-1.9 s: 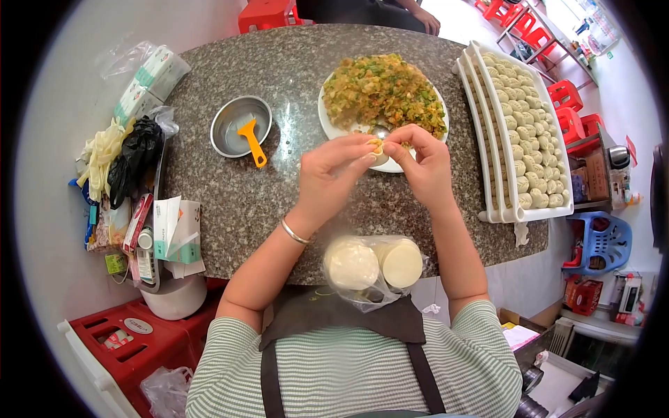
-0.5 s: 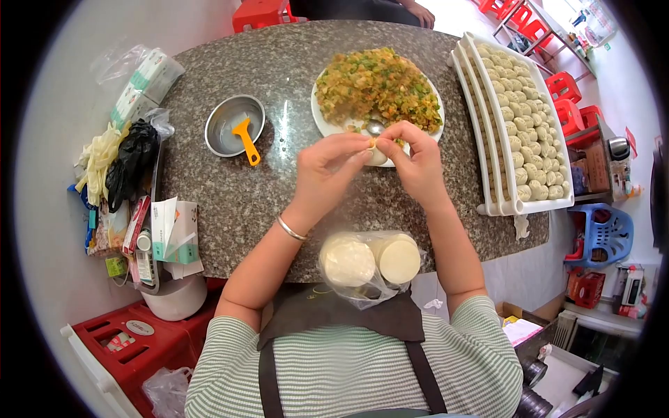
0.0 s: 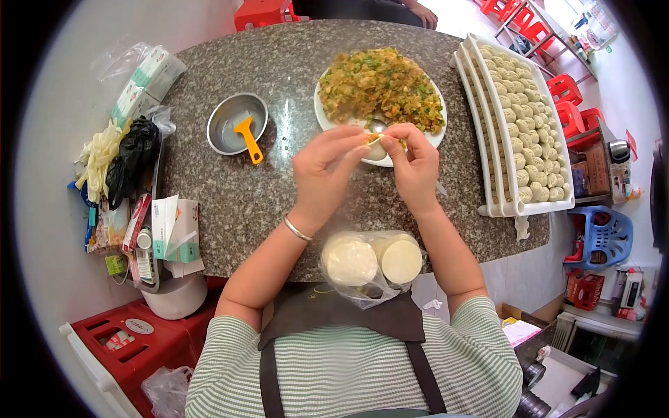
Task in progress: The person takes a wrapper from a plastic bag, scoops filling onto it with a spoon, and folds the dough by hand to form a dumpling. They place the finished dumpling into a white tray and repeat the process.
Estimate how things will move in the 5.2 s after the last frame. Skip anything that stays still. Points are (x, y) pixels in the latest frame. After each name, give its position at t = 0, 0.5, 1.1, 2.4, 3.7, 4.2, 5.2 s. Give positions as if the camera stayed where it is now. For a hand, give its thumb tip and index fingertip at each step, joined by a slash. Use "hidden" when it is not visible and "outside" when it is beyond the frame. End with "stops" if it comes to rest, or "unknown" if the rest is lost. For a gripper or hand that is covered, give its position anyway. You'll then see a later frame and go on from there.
left hand: (360, 150)/(359, 136) (368, 157)/(371, 147) (358, 147)/(354, 130) (369, 157)/(368, 136) (367, 158)/(369, 149) (367, 156)/(364, 145) (368, 155)/(369, 150)

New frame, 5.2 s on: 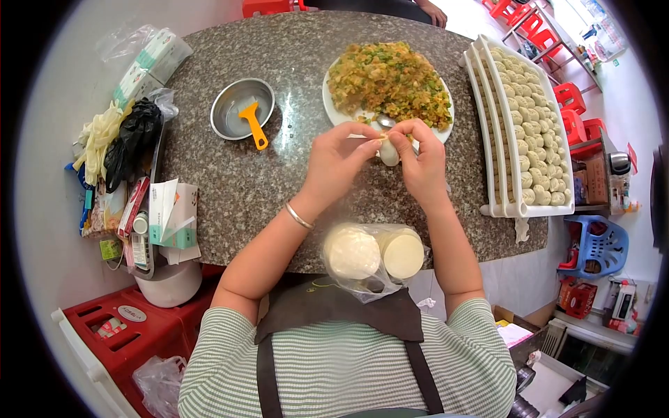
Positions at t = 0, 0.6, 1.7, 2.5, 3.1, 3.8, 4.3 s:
pleated dumpling: (388, 149) (382, 150) (386, 147) (544, 84) (551, 91) hidden hidden
left hand: (377, 146)/(379, 141) (376, 145)/(378, 139) (368, 138)/(388, 136) (385, 152)/(391, 131) (383, 149)/(388, 129) (389, 255)/(393, 243) (391, 259)/(399, 242)
right hand: (392, 137)/(394, 135) (387, 139)/(390, 136) (405, 130)/(399, 123) (541, 92)/(545, 77) (556, 98)/(549, 88) (417, 245)/(420, 238) (414, 246)/(420, 241)

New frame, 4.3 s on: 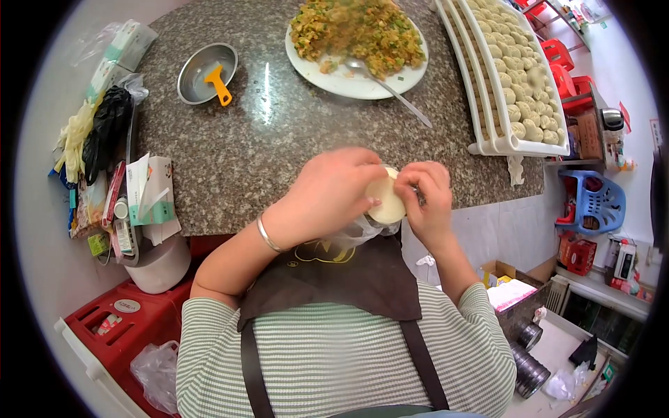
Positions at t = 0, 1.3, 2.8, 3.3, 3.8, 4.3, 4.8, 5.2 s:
round dough wrapper / dumpling: (385, 195) (316, 119) (349, 62) (343, 63) (340, 67) (341, 67) (339, 74) (351, 76)
metal spoon: (386, 87) (388, 87) hidden (357, 56) stops
left hand: (371, 200)/(378, 180) (299, 110)/(317, 102) (347, 68)/(341, 45) (333, 76)/(335, 60) (329, 74)/(333, 61) (331, 73)/(329, 57) (332, 76)/(330, 62) (338, 81)/(339, 73)
right hand: (397, 186)/(403, 180) (414, 112)/(407, 96) (382, 81)/(379, 67) (355, 65)/(353, 63) (353, 63)/(354, 59) (353, 62)/(356, 62) (350, 68)/(352, 66) (355, 70)/(357, 68)

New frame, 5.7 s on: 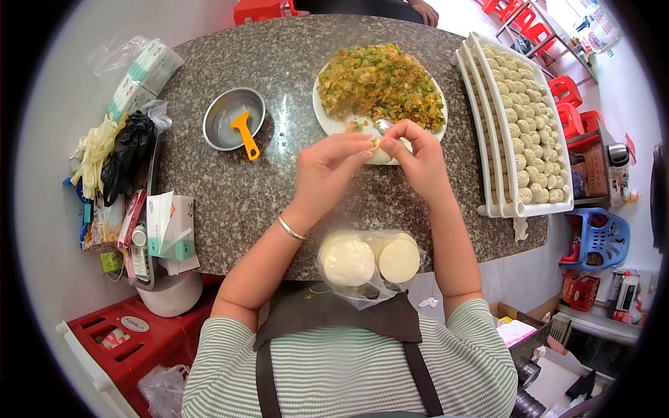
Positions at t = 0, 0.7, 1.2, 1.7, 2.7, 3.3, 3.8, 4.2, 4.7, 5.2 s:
left hand: (365, 155)/(370, 144) (366, 155)/(368, 148) (360, 149)/(359, 141) (364, 154)/(364, 148) (362, 156)/(364, 148) (361, 154)/(363, 147) (365, 151)/(365, 144) (361, 149)/(362, 142) (362, 149)/(371, 141) (352, 145)/(375, 144)

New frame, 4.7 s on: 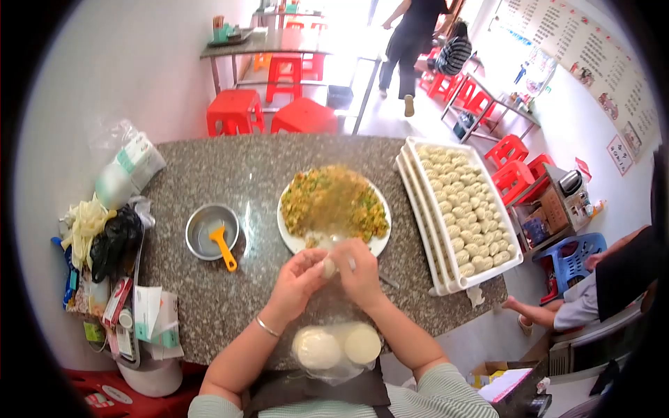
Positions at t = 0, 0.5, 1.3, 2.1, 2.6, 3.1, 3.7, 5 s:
round dough wrapper / dumpling: (328, 268) (327, 266) (464, 170) (477, 159) hidden hidden hidden hidden
left hand: (319, 262)/(326, 254) (311, 258)/(329, 256) (325, 266)/(331, 249) (323, 265)/(325, 251) (329, 278)/(333, 263) outside/(153, 400) unknown
right hand: (334, 255)/(338, 255) (341, 254)/(338, 251) (460, 179)/(461, 164) (482, 158)/(477, 149) (483, 281)/(479, 276) (384, 300)/(377, 290) (382, 301)/(376, 293) (546, 350)/(546, 343)

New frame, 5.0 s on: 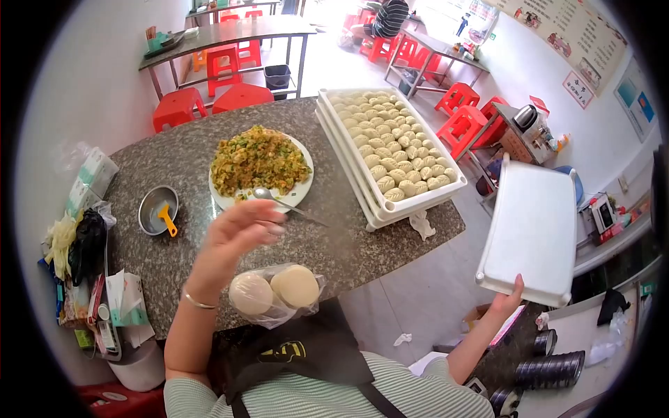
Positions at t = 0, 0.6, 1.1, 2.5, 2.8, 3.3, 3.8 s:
empty white plastic tray: (530, 232) (433, 134) (399, 132) (391, 141) stops
crumpled white tissue: (421, 225) (421, 225) (421, 225) (412, 232) (424, 183) (426, 132) (363, 87)
left hand: (263, 231)/(272, 203) (181, 227)/(184, 218) (171, 234)/(174, 227) (175, 236)/(186, 217) (176, 233)/(188, 216) (172, 232)/(185, 216) (169, 234)/(182, 219)
right hand: (522, 276)/(522, 270) (470, 185)/(464, 173) (442, 169)/(432, 161) (422, 233)/(419, 227) (436, 178)/(432, 171) (431, 130)/(432, 132) (364, 88)/(364, 93)

